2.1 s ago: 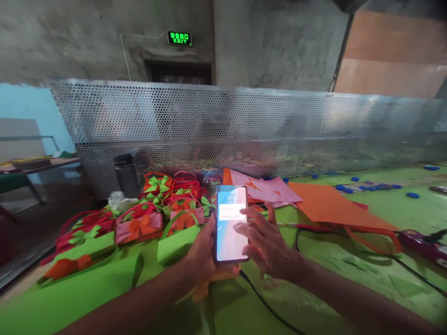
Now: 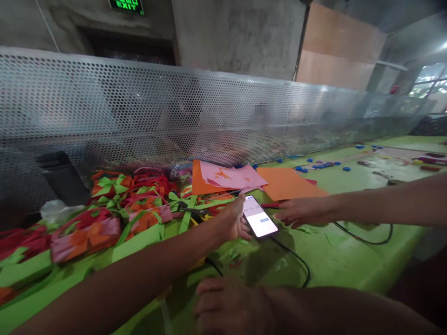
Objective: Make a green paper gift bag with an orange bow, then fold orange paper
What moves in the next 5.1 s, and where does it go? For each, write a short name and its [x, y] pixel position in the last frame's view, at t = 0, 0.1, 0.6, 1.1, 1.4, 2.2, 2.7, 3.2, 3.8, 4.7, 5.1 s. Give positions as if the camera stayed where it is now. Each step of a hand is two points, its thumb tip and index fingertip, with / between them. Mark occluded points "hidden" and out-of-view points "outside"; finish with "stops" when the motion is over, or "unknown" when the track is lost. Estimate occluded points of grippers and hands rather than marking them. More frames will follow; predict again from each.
black smartphone: [259, 217] [257, 217] [248, 217] [248, 217] hidden hidden hidden hidden hidden hidden hidden
green paper gift bag: [138, 245] [138, 245] [138, 245] [138, 245] [138, 245] [151, 223] [158, 219] [138, 235] [131, 249] [131, 275] [134, 275]
left hand: [246, 191]/[257, 211] [242, 192]/[250, 208] [129, 216]/[141, 214] [101, 228]/[108, 228] [114, 236]/[116, 240] [102, 238]/[111, 225] [123, 230]/[117, 220] [121, 222]/[131, 209] [123, 226]/[143, 227] [145, 231]/[160, 261] [142, 235]/[161, 260]
right hand: [260, 207]/[257, 199] [227, 251]/[229, 247] [168, 288]/[170, 244] [180, 234]/[187, 217] [160, 237]/[165, 230] [173, 221]/[181, 224] [179, 226]/[180, 231] [173, 242]/[168, 250] [147, 279]/[139, 258] [163, 231]/[165, 231] [161, 231]/[165, 238]

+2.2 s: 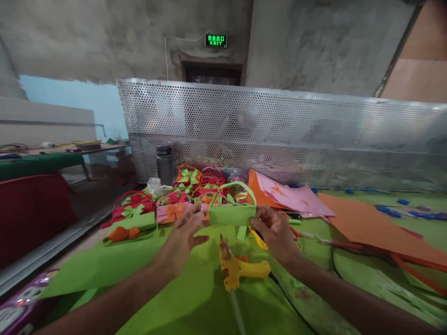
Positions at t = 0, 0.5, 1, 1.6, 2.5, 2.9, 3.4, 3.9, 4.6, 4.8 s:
green paper gift bag: [232, 215] [241, 214] [229, 222] [228, 231] [224, 253] [224, 253] [225, 258] [225, 260] [234, 237] [243, 215]
left hand: [206, 214]/[204, 206] [225, 213]/[215, 204] [229, 207]/[227, 198] [229, 211]/[238, 217] [236, 221]/[252, 252] [231, 222]/[246, 251] [234, 228]/[247, 255] [238, 231]/[247, 255] [233, 217]/[254, 239] [214, 210]/[236, 215]
right hand: [250, 220]/[256, 225] [256, 226]/[258, 231] [255, 239]/[251, 245] [246, 262]/[239, 241] [250, 226]/[246, 226] [250, 226]/[247, 233] [249, 230]/[245, 238] [248, 235]/[239, 226] [251, 225]/[249, 217] [259, 209]/[259, 206]

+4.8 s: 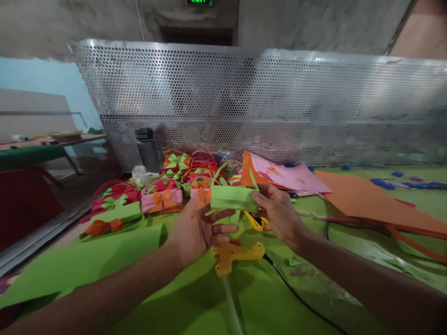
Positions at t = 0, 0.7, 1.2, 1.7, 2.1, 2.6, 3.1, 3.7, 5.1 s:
green paper gift bag: [234, 198] [225, 209] [234, 209] [238, 200] [238, 199] [239, 198] [222, 182] [228, 183] [221, 201]
left hand: [201, 195]/[226, 199] [206, 197]/[223, 200] [203, 193]/[221, 199] [216, 204]/[208, 199] [213, 203]/[209, 203] [214, 204]/[211, 207] [204, 190]/[197, 194] [208, 194]/[202, 197] [200, 193]/[216, 199]
right hand: [251, 191]/[252, 188] [233, 229]/[235, 192] [235, 223]/[239, 192] [238, 216]/[239, 190] [239, 215]/[241, 188] [240, 213]/[242, 187] [261, 188]/[258, 190] [254, 191]/[256, 194] [249, 213]/[248, 219]

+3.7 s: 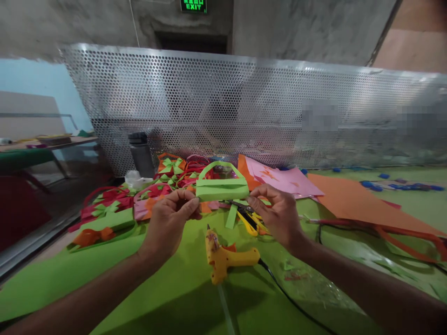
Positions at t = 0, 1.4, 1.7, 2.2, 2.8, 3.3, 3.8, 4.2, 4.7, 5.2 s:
green paper gift bag: [222, 190] [216, 207] [212, 216] [207, 210] [198, 220] [207, 220] [223, 225] [225, 223] [211, 230] [212, 224]
left hand: [202, 201]/[196, 204] [194, 199]/[211, 205] [198, 203]/[213, 210] [200, 207]/[207, 207] [201, 207]/[209, 206] [207, 210]/[209, 209] [222, 217]/[207, 205] [229, 254]/[222, 207] [231, 262]/[225, 221] [224, 246]/[220, 208]
right hand: [248, 197]/[250, 200] [243, 219]/[243, 225] [246, 229]/[237, 234] [232, 233]/[236, 212] [221, 256]/[229, 211] [222, 245]/[229, 203] [232, 223]/[229, 208] [238, 207]/[221, 217] [231, 218]/[219, 225] [235, 228]/[233, 225]

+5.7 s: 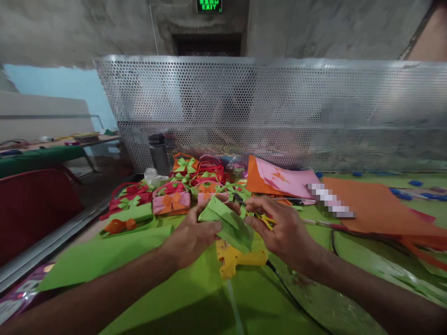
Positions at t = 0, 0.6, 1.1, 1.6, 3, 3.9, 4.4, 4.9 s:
green paper gift bag: [227, 224] [212, 221] [215, 227] [212, 227] [217, 232] [226, 239] [233, 224] [233, 230]
left hand: [223, 224]/[220, 196] [207, 221]/[202, 194] [211, 227]/[209, 204] [210, 224]/[202, 201] [223, 243]/[228, 219] [223, 255]/[235, 224] [219, 238]/[229, 215] [221, 240]/[232, 220]
right hand: [246, 219]/[243, 207] [247, 228]/[239, 227] [246, 232]/[239, 228] [249, 237]/[238, 229] [239, 227]/[237, 229] [224, 261]/[243, 273] [226, 239]/[238, 262] [225, 243]/[234, 273]

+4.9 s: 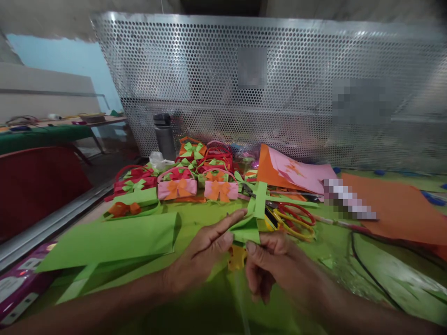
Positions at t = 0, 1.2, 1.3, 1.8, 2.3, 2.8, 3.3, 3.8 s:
left hand: [234, 235]/[245, 212] [237, 235]/[239, 226] [238, 238]/[238, 226] [238, 241]/[238, 226] [238, 246]/[242, 227] [235, 241]/[232, 251] [236, 238]/[231, 255] [230, 244]/[231, 260]
right hand: [241, 240]/[248, 272] [242, 236]/[248, 255] [242, 236]/[247, 253] [241, 241]/[243, 259] [238, 241]/[241, 260] [243, 236]/[246, 258] [240, 239]/[239, 255] [240, 238]/[244, 269]

